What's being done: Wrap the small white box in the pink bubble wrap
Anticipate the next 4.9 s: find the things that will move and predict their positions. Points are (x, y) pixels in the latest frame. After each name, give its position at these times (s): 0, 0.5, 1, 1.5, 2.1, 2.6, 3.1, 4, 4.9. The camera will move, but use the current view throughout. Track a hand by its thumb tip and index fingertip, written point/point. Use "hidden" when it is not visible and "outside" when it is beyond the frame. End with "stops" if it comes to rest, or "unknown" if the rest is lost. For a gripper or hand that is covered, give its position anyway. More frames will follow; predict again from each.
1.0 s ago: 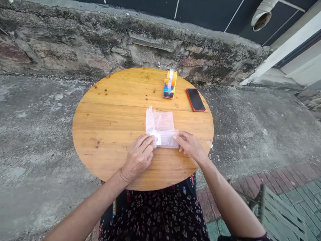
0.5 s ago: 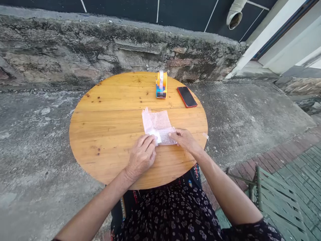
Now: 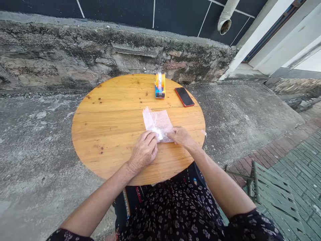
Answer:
left hand: (154, 144)/(160, 139) (156, 142)/(160, 140) (156, 141)/(161, 140) (156, 141)/(161, 141) (154, 142)/(160, 139) (154, 144)/(160, 140) (154, 146)/(160, 141) (158, 119)/(152, 125) (156, 124)/(153, 127)
right hand: (167, 134)/(172, 138) (166, 134)/(167, 127) (165, 133)/(164, 122) (161, 133)/(158, 122) (165, 137)/(160, 127) (162, 136)/(158, 129) (161, 137)/(156, 131) stops

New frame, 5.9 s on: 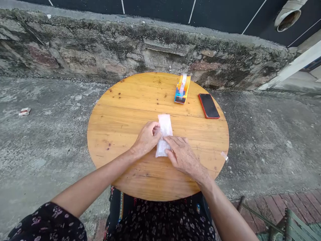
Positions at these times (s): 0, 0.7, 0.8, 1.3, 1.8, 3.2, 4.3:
left hand: (159, 133)/(161, 128) (161, 139)/(168, 133) (159, 143)/(166, 136) (162, 157)/(168, 146) (161, 151)/(170, 145) (155, 147)/(162, 137) (167, 131)/(163, 137)

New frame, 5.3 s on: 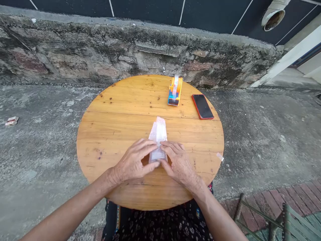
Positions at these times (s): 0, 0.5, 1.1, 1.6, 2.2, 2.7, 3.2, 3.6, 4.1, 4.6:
pink bubble wrap sheet: (159, 138) (157, 137) (157, 139) (156, 140) (158, 144) (157, 145) (158, 144) (158, 143) (159, 141) (159, 138)
small white box: (159, 155) (157, 155) (156, 155) hidden hidden hidden hidden (158, 152) (159, 146) (159, 142)
left hand: (156, 161)/(160, 148) (155, 158)/(161, 147) (155, 161)/(162, 148) (157, 163)/(163, 151) (155, 164)/(164, 155) (156, 164)/(163, 155) (154, 163)/(164, 152) (157, 158)/(164, 145) (157, 153)/(165, 144) (156, 150)/(157, 132)
right hand: (159, 159)/(158, 148) (159, 157)/(159, 146) (159, 154)/(158, 147) (161, 156)/(159, 146) (162, 140)/(156, 142) (159, 140)/(158, 144) (163, 141)/(154, 140) (167, 141)/(160, 140) (162, 159)/(160, 139) (162, 148)/(159, 138)

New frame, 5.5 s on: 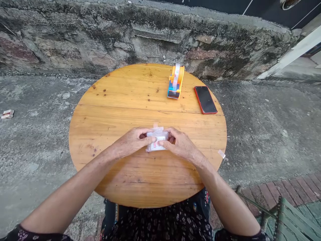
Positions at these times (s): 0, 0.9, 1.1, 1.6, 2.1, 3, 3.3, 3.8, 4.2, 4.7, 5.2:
left hand: (157, 140)/(159, 136) (155, 137)/(156, 133) (156, 138)/(156, 134) (156, 138)/(156, 132) (157, 138)/(154, 135) (156, 146)/(160, 137) stops
right hand: (160, 143)/(162, 136) (169, 138)/(167, 137) (170, 151)/(171, 151) (174, 143)/(170, 138) (171, 142)/(165, 135) (164, 141)/(158, 135) (165, 121)/(159, 123) (152, 131)/(155, 130) (153, 129)/(155, 130) (157, 124)/(156, 127) (158, 125)/(158, 129)

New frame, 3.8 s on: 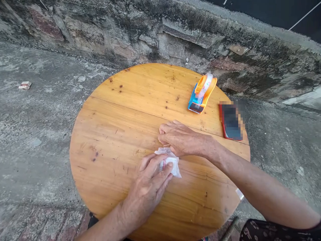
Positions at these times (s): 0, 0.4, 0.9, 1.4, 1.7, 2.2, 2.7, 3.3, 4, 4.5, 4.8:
small white box: (170, 164) (168, 164) (168, 166) (169, 166) (169, 166) (169, 167) (168, 167) (163, 165) (169, 165) stops
left hand: (166, 172)/(174, 166) (166, 172)/(174, 166) (165, 173)/(176, 167) (166, 174)/(174, 167) (165, 175)/(174, 167) (166, 174)/(174, 166) (166, 173)/(174, 165) (168, 174)/(173, 167) (167, 174)/(173, 166) (159, 177)/(156, 159) (160, 176)/(153, 152)
right hand: (164, 148)/(169, 147) (167, 148)/(169, 149) (173, 142)/(171, 145) (174, 144)/(172, 148) (174, 146)/(173, 151) (173, 154)/(172, 161) (173, 153)/(171, 160) (178, 171)/(169, 162) (186, 178)/(179, 164) (177, 182)/(180, 163) (176, 180)/(181, 158)

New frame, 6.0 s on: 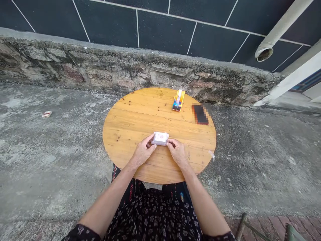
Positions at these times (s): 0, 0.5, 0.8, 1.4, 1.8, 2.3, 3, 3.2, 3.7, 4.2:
left hand: (156, 145)/(155, 134) (152, 141)/(152, 132) (155, 141)/(157, 133) (153, 143)/(154, 141) (152, 143)/(153, 138) (154, 142)/(156, 133) (156, 152)/(153, 140) (157, 151)/(156, 140) (154, 147)/(152, 137) (157, 142)/(156, 133)
right hand: (167, 143)/(165, 143) (168, 145)/(167, 134) (168, 144)/(165, 135) (170, 143)/(168, 144) (170, 143)/(169, 138) (168, 143)/(163, 134) (165, 155)/(170, 142) (164, 154)/(168, 141) (166, 151)/(171, 140) (162, 147)/(169, 136)

